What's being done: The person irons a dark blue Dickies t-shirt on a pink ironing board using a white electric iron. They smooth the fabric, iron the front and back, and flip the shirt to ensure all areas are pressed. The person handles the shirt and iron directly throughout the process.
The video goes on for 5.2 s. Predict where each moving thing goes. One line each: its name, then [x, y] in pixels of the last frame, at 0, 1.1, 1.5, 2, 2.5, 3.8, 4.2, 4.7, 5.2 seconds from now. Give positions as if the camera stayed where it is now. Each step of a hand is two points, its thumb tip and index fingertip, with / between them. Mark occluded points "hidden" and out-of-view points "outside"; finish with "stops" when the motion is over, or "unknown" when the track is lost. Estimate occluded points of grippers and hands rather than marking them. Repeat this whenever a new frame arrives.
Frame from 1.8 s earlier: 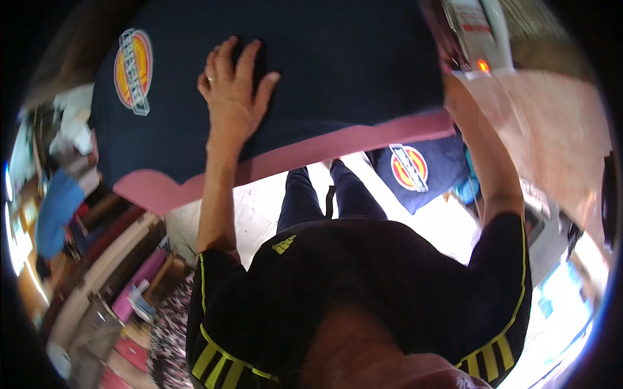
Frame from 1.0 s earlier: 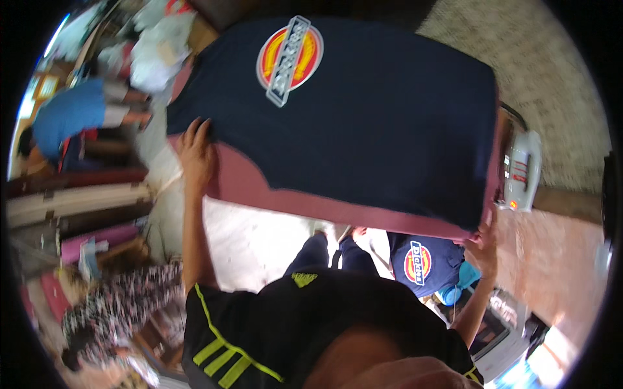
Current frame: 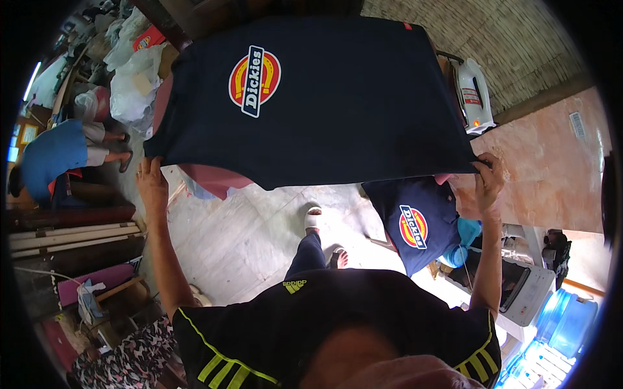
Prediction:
dark blue Dickies t-shirt: [316, 107] [288, 114] [284, 101] [268, 92] [260, 89] [276, 92] [280, 89] [314, 79] [341, 83]
left hand: [156, 169]/[159, 157] [165, 105]/[159, 109] [181, 89]/[175, 101] [171, 93]/[171, 98] [169, 94]/[168, 90] [200, 101]/[179, 97] [199, 100]/[181, 92] [295, 65]/[294, 44] [292, 65]/[291, 44]
right hand: [479, 174]/[475, 162] [353, 85]/[351, 79] [290, 41]/[284, 39] [291, 43]/[288, 38] [283, 39]/[279, 35] [177, 72]/[177, 70] [276, 44]/[277, 40] [332, 62]/[335, 51] [406, 55]/[422, 47]

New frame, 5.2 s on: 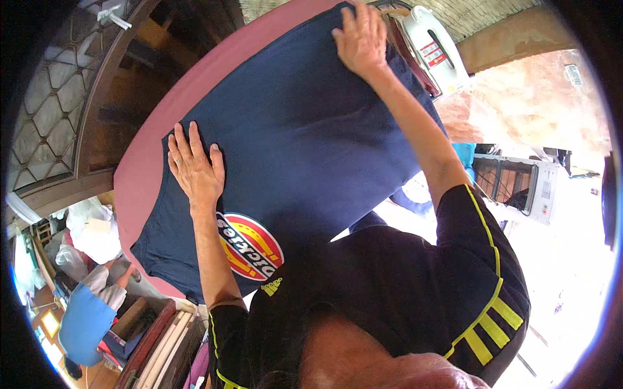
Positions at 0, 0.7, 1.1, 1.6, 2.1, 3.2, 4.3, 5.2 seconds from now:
dark blue Dickies t-shirt: [287, 165] [355, 161] [355, 161] [355, 161] [325, 145] [303, 137] [288, 164] [263, 181]
white electric iron: [431, 53] [431, 53] [431, 53] [456, 69] [429, 114] [378, 43] [351, 67] [228, 92]
left hand: [213, 143]/[192, 121] [258, 112]/[233, 89] [377, 101]/[368, 65] [368, 57]/[363, 38] [335, 10]/[327, 6] [311, 24]/[302, 21] [256, 47]/[246, 46] [168, 133]/[167, 133]
right hand: [328, 34]/[341, 12] [326, 99]/[323, 59] [431, 55]/[435, 35] [453, 49]/[449, 45] [438, 108]/[439, 99] [372, 22]/[382, 17] [336, 43]/[338, 27] [219, 78]/[223, 58]

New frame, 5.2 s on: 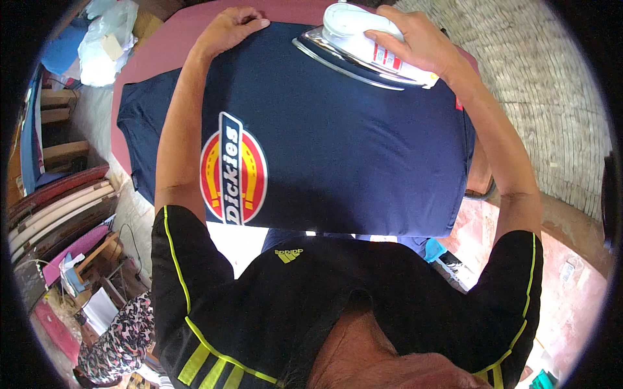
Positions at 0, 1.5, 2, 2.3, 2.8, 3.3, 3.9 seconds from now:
dark blue Dickies t-shirt: [297, 136] [308, 135] [313, 121] [313, 122] [305, 135] stops
white electric iron: [365, 51] [257, 47] [173, 77] [156, 82] [258, 35] [454, 140] [311, 76]
left hand: [265, 23]/[261, 23] [139, 79]/[131, 81] [137, 77]/[137, 73] [127, 88]/[130, 85] [163, 82]/[155, 71] [255, 74]/[245, 45] [251, 74]/[244, 45]
right hand: [372, 35]/[382, 25] [254, 36]/[261, 18] [161, 73]/[175, 51] [138, 76]/[154, 55] [235, 14]/[265, 5] [470, 122]/[480, 119] [307, 52]/[334, 46]

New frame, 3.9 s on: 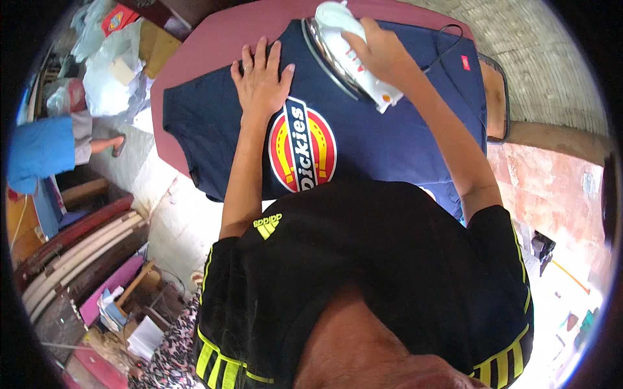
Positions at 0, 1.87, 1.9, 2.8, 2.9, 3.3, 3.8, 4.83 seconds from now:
white electric iron: [349, 56] [508, 114] [503, 116] [385, 168] [385, 174] [449, 149] [508, 115] [534, 196]
left hand: [289, 65]/[275, 42] [472, 215]/[476, 203] [468, 215]/[470, 205] [318, 147]/[290, 129] [318, 147]/[290, 129] [313, 149]/[287, 131] [308, 153]/[285, 133] [317, 184]/[317, 182]
right hand: [343, 37]/[360, 31] [480, 77]/[482, 72] [475, 83]/[476, 73] [368, 136]/[377, 123] [375, 148]/[384, 133] [442, 123]/[451, 121] [506, 90]/[508, 95] [435, 31]/[433, 23]

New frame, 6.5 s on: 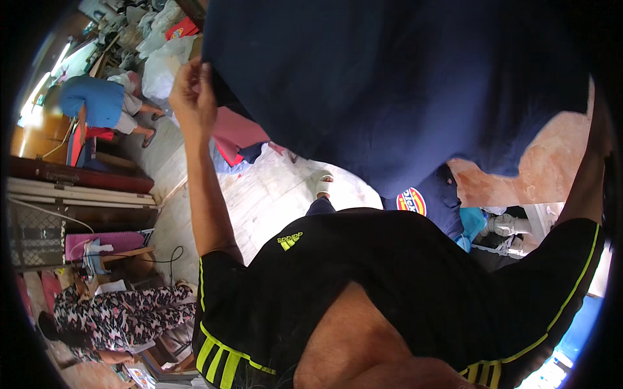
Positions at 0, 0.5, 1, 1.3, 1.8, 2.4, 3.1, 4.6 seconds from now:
dark blue Dickies t-shirt: [389, 83] [345, 41] outside [334, 108] [320, 111] [308, 111] [311, 105] [313, 60]

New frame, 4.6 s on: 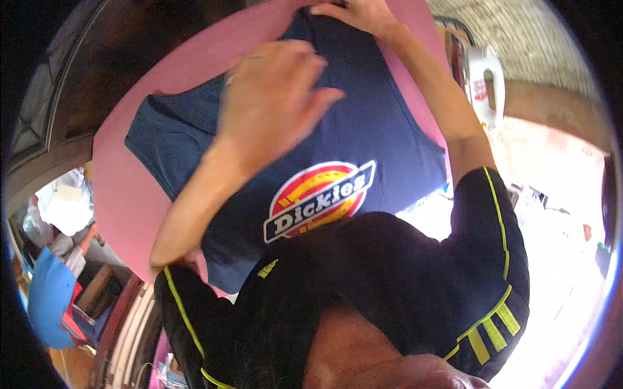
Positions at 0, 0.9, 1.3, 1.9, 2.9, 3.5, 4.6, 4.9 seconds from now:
dark blue Dickies t-shirt: [311, 160] [337, 195] [312, 201] [312, 201] [293, 155] [319, 168] [302, 166] [303, 166]
white electric iron: [482, 88] [482, 88] [482, 88] [482, 88] [482, 88] [464, 77] [412, 180] [407, 181]
left hand: [320, 91]/[307, 61] [365, 67]/[354, 34] [306, 204]/[272, 204] [223, 240]/[194, 240] [155, 116]/[136, 103] [345, 48]/[338, 17] [346, 35]/[336, 5] [345, 34]/[335, 4]
right hand: [312, 13]/[333, 3] [422, 131]/[424, 127] [367, 118]/[363, 94] [386, 132]/[394, 102] [375, 22]/outside [474, 57]/[471, 60] [426, 175]/[436, 171] [423, 179]/[431, 181]

